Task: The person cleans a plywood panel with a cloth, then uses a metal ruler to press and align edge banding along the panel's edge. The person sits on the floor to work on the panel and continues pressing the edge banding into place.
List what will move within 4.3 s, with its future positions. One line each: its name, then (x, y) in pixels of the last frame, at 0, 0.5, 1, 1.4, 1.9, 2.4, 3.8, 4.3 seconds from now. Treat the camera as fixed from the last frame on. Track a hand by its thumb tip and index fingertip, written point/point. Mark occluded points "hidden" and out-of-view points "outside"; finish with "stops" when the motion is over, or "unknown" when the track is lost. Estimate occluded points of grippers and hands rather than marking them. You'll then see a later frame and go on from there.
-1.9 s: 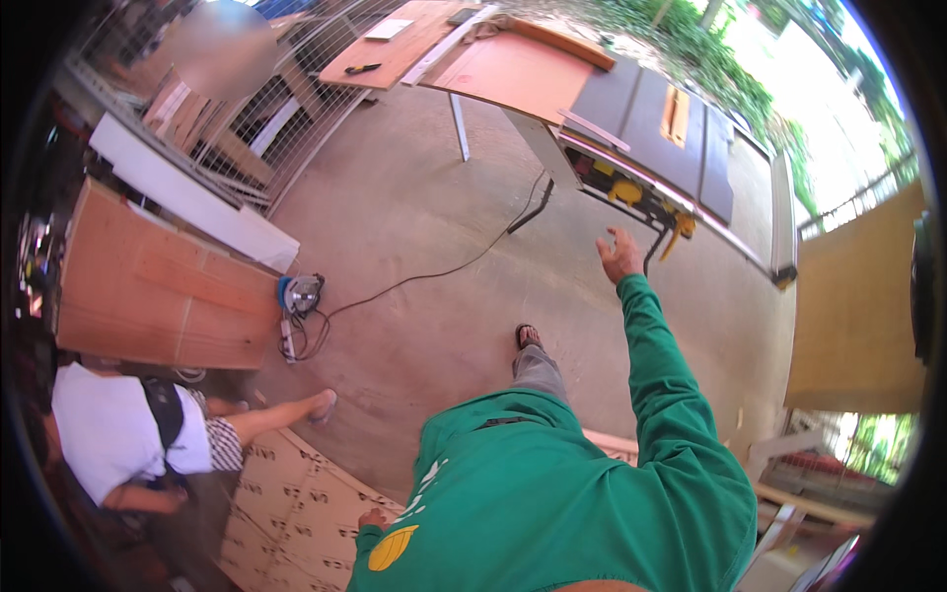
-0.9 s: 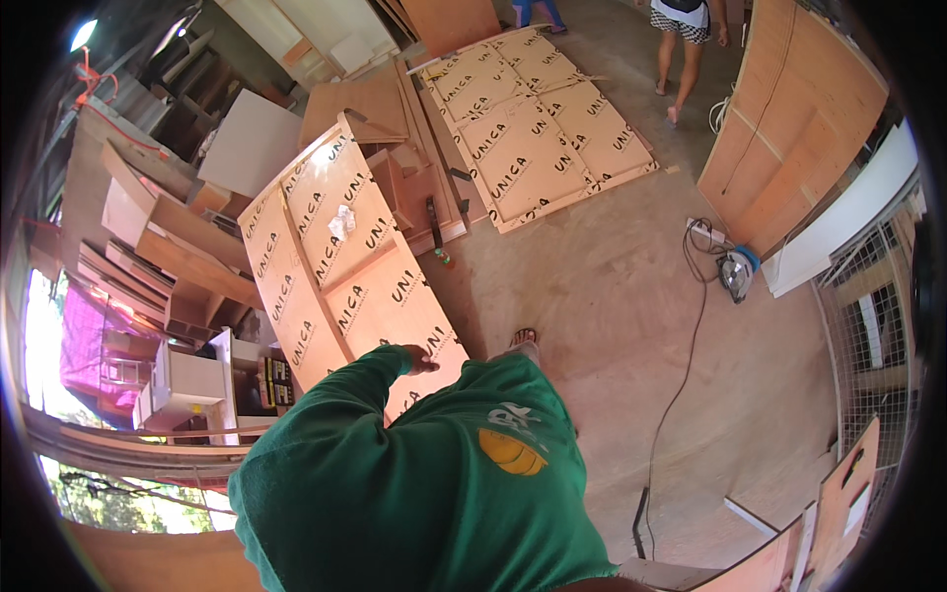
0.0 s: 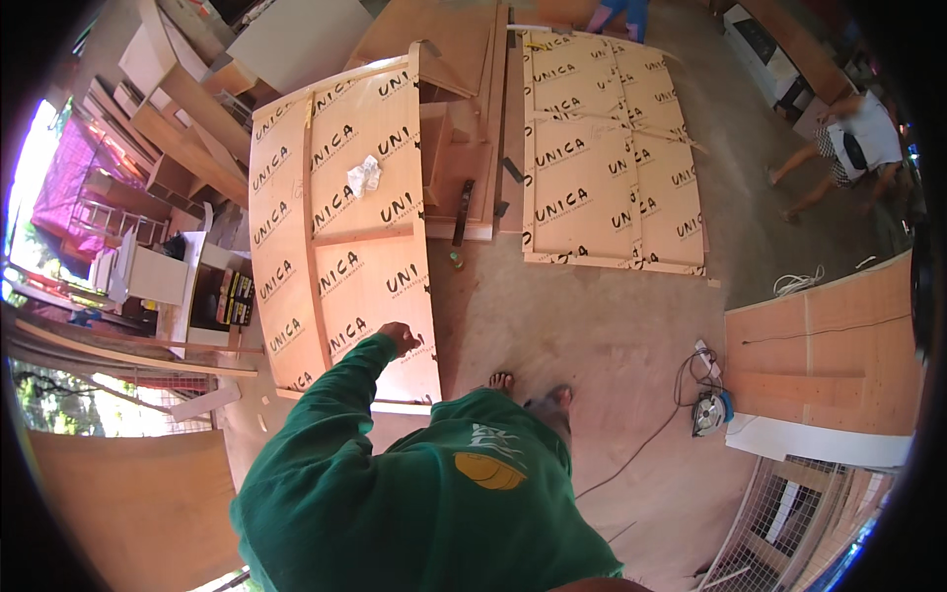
metal ruler: hidden (650, 431) (659, 292) (596, 258) (499, 66) (480, 20) (392, 30) (395, 30)
left hand: (416, 345)/(407, 345) (423, 405)/(422, 408) (443, 390)/(443, 393) (359, 286)/(362, 287) (410, 183)/(412, 183) (465, 50)/(471, 62) (404, 69)/(402, 77) (402, 79)/(405, 83)
right hand: (611, 517)/(605, 522) (652, 417)/(653, 420) (654, 322)/(654, 332) (605, 289)/(601, 299) (531, 105)/(518, 109) (507, 57)/(499, 65) (416, 58)/(418, 60) (415, 57)/(418, 59)

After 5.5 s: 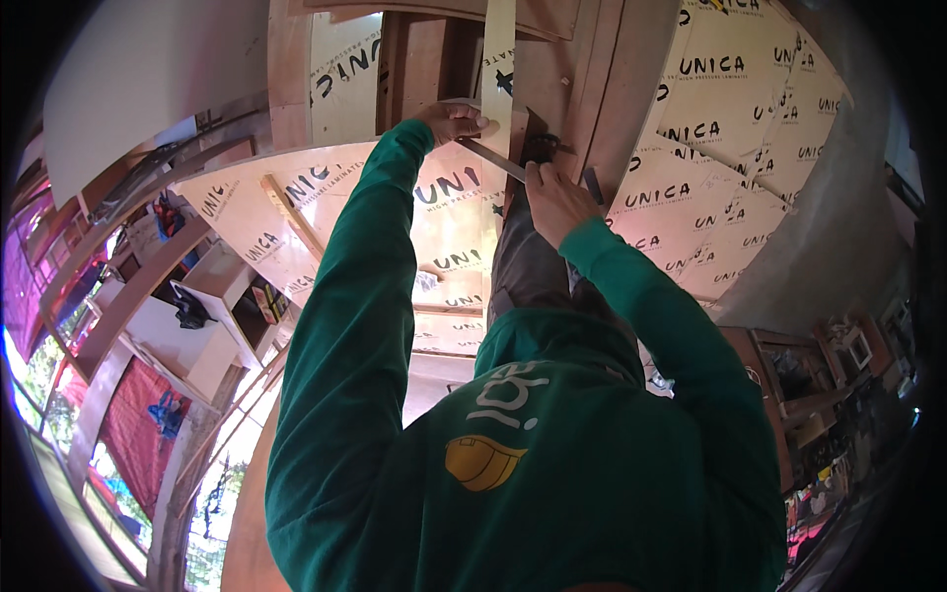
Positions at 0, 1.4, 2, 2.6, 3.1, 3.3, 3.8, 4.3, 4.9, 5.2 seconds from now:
metal ruler: (494, 158) (494, 143) (496, 139) (511, 136) (629, 241) (659, 273) (666, 285) (668, 250) (592, 276) (514, 378)
laminate edge banding offcut: (499, 67) (499, 67) (499, 67) (493, 33) (491, 18) (559, 113) outside (442, 577) (487, 484) (509, 494)
left hand: (482, 123)/(481, 120) (492, 129)/(486, 124) (495, 130)/(491, 124) (468, 120)/(467, 116) (472, 100)/(469, 108) (495, 182)/(506, 175) (399, 579)/(380, 580) (437, 531)/(429, 527) (508, 465)/(502, 461) (530, 476)/(523, 477)
right hand: (538, 192)/(537, 174) (523, 159)/(525, 151) (515, 154)/(521, 150) (542, 157)/(546, 157) (667, 274)/(669, 274) (656, 306)/(662, 306) (662, 307)/(664, 303) (664, 275)/(669, 272) (604, 284)/(607, 282) (526, 382)/(525, 377)

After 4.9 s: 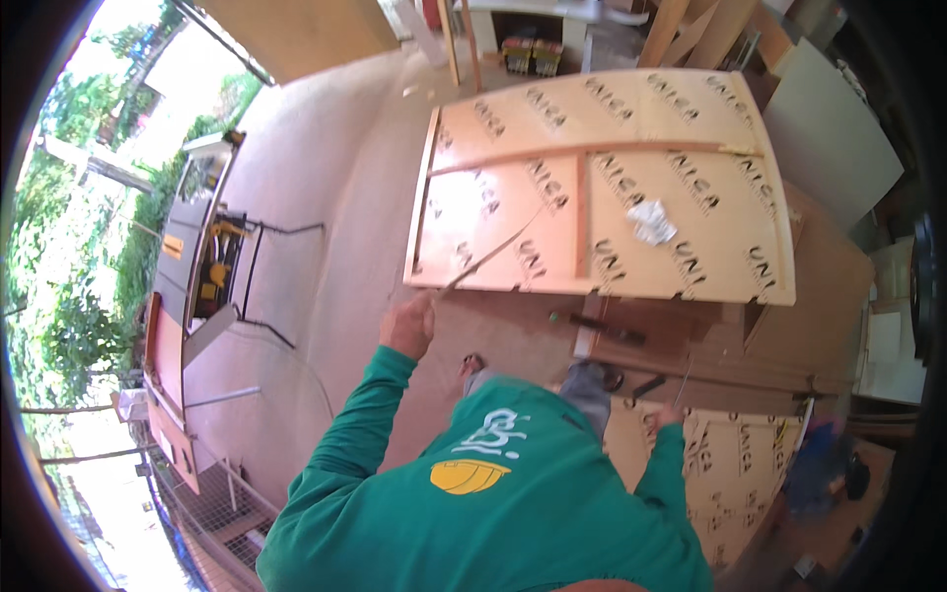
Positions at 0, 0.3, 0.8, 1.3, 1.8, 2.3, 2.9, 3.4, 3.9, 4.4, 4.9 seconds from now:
metal ruler: (681, 389) (587, 316) (499, 270) (382, 237) (269, 271) (365, 219) (404, 283) (327, 308) (254, 260) (201, 220) (181, 245)
laminate edge banding offcut: (493, 253) (362, 306) (313, 358) (311, 316) (228, 354) (193, 326) (209, 277) (185, 265) (175, 259) stops
left hand: (434, 303)/(438, 291) (345, 348)/(353, 333) (311, 408)/(293, 394) (367, 342)/(349, 341) (265, 354)/(274, 349) (218, 337)/(224, 334) (200, 291)/(192, 287) (187, 266)/(192, 276) (218, 234)/(217, 226) (207, 223)/(218, 223) (201, 255)/(203, 264)
right hand: (674, 403)/(667, 407) (577, 333)/(573, 331) (486, 286)/(492, 297) (377, 259)/(383, 265) (284, 290)/(295, 296) (373, 234)/(384, 239) (413, 303)/(420, 317) (354, 335)/(360, 348) (311, 275)/(321, 283) (234, 243)/(238, 231) (370, 337)/(378, 345)

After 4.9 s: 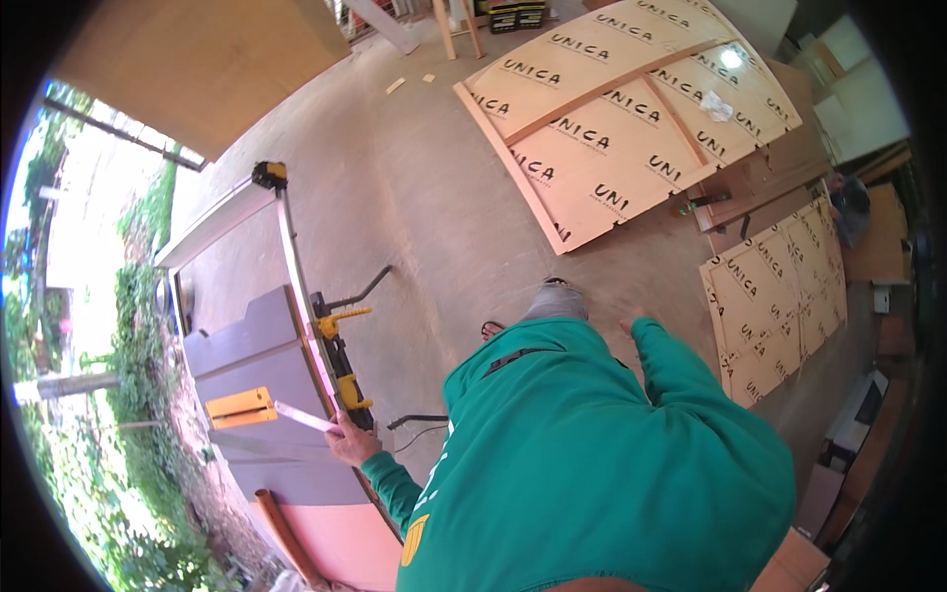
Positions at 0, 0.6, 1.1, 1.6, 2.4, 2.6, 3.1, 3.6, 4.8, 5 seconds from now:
metal ruler: (308, 419) (311, 407) (289, 370) (293, 380) (247, 291) stops
left hand: (337, 409)/(346, 420) (351, 401)/(330, 405) (308, 385)/(292, 385) (318, 370)/(311, 366) (365, 260)/(362, 262) (402, 237)/(395, 246) (392, 151)/(389, 159) (402, 72)/(402, 81) (440, 105)/(436, 110) (443, 101)/(443, 107)
right hand: (617, 316)/(623, 319) (590, 292)/(594, 294) (589, 279)/(594, 285) (599, 332)/(603, 345) (559, 242)/(555, 251) (547, 162)/(543, 169) (554, 230)/(555, 243) (485, 159)/(486, 180) (520, 260)/(513, 263) (531, 249)/(526, 254)

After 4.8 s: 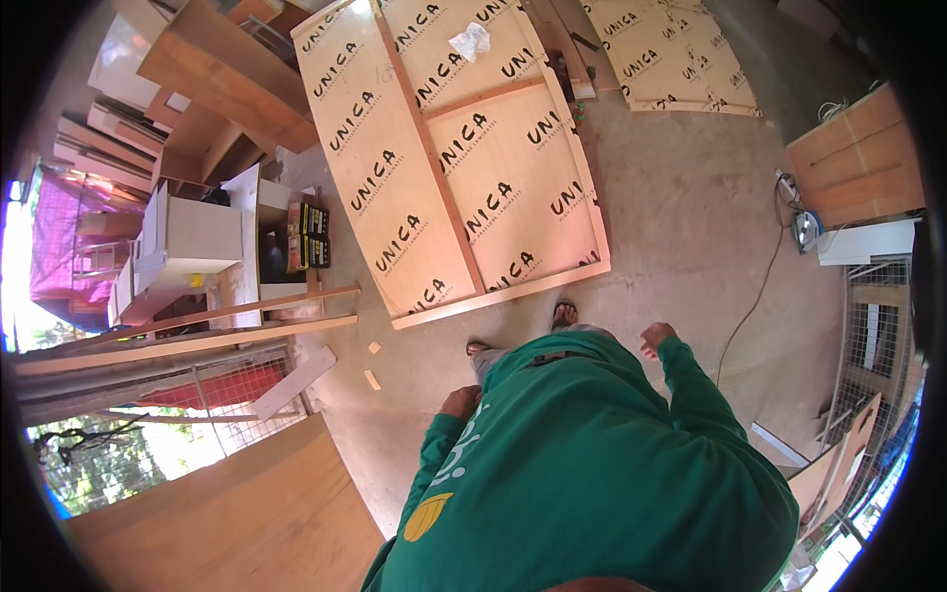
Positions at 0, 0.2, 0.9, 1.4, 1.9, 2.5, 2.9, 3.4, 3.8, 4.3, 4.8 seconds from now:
metal ruler: (618, 578) (618, 578) (618, 578) (618, 578) (618, 578) (618, 578) (618, 578) (691, 545) (687, 544) (787, 420) (835, 134)
left hand: (481, 393)/(482, 394) (487, 395)/(489, 392) (448, 378)/(445, 382) (428, 323)/(425, 307) (434, 347)/(435, 343) (415, 341)/(414, 328) (435, 330)/(430, 324) (499, 284)/(501, 274) (534, 273)/(529, 268) (629, 290)/(632, 287) (695, 247)/(693, 241)
right hand: (641, 334)/(640, 340) (636, 323)/(636, 327) (610, 358)/(608, 364) (584, 383)/(590, 392) (576, 396)/(584, 402) (568, 381)/(573, 384) (574, 391)/(575, 396) (659, 524)/(658, 534) (653, 541)/(646, 551) (744, 443)/(741, 432) (798, 209)/(787, 195)

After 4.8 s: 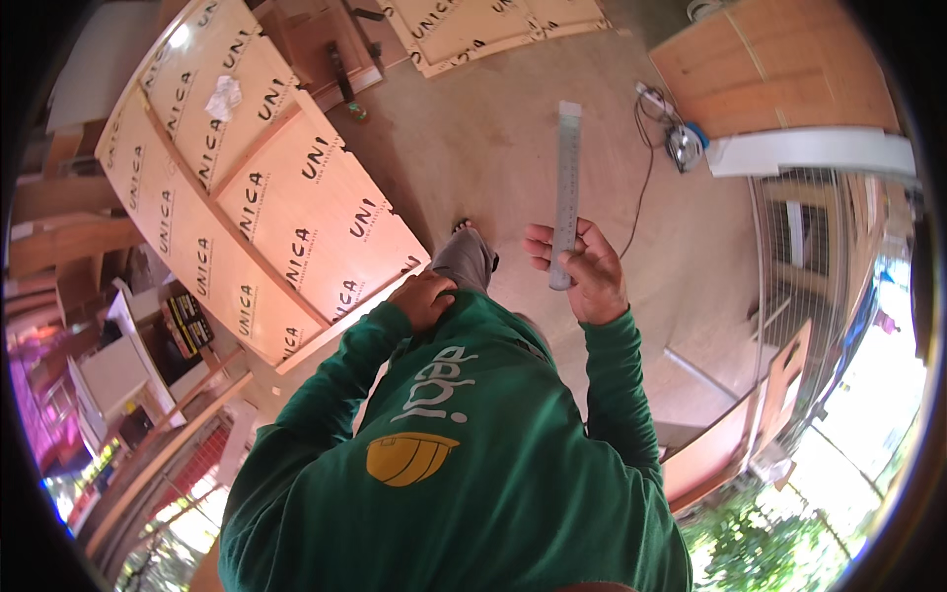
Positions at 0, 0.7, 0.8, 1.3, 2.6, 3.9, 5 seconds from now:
metal ruler: (565, 195) (474, 66) (489, 58) (412, 26) hidden (316, 98) (301, 91)
left hand: (446, 298)/(449, 285) (446, 208)/(435, 201) (451, 188)/(439, 187) (438, 122)/(440, 137) (404, 79)/(410, 88) (329, 113)/(325, 117) (327, 137)/(324, 143)
right hand: (565, 249)/(555, 219) (518, 105)/(536, 100) (520, 97)/(541, 92) (480, 23)/(487, 18) (346, 23)/(360, 12) (329, 72)/(318, 80) (314, 61)/(311, 68)

